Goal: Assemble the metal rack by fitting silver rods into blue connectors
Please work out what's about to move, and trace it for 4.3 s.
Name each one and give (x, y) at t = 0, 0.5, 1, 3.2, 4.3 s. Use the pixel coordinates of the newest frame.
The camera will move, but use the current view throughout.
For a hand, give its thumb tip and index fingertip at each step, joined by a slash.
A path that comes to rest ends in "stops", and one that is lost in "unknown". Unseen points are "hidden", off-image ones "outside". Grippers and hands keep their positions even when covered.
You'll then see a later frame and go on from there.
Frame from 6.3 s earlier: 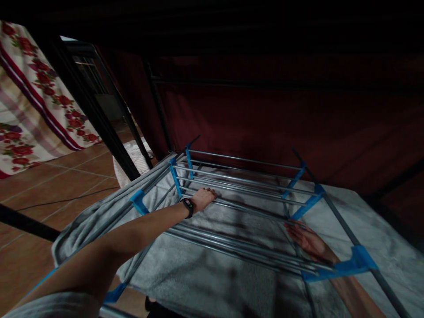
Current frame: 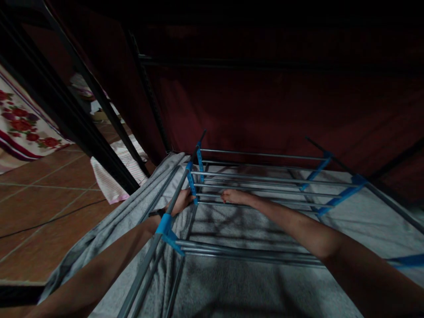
thin silver metal rod: (257, 208) (254, 202) (267, 209) (252, 204) (251, 203)
right hand: (220, 199)/(224, 204) (228, 201)/(225, 195) (296, 231)/(290, 233) (321, 208)/(314, 204) (322, 206)/(319, 205)

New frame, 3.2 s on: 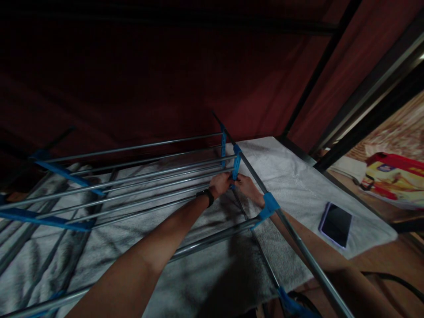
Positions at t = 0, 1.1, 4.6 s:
thin silver metal rod: (171, 203) (167, 203) (123, 229)
left hand: (233, 181)/(233, 180) (231, 181)/(232, 178) (69, 265)/(94, 239)
right hand: (235, 183)/(230, 181) (232, 182)/(230, 182) (221, 192)/(217, 185)

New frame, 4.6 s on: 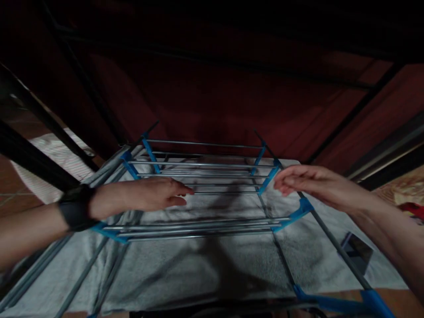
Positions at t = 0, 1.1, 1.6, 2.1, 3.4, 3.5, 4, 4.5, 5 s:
left hand: (177, 202)/(184, 194) (149, 200)/(153, 194) (150, 198)/(155, 193) (151, 198)/(154, 191) (151, 197)/(153, 194) (151, 196)/(153, 193) stops
right hand: (285, 181)/(275, 178) (165, 197)/(164, 198) unknown

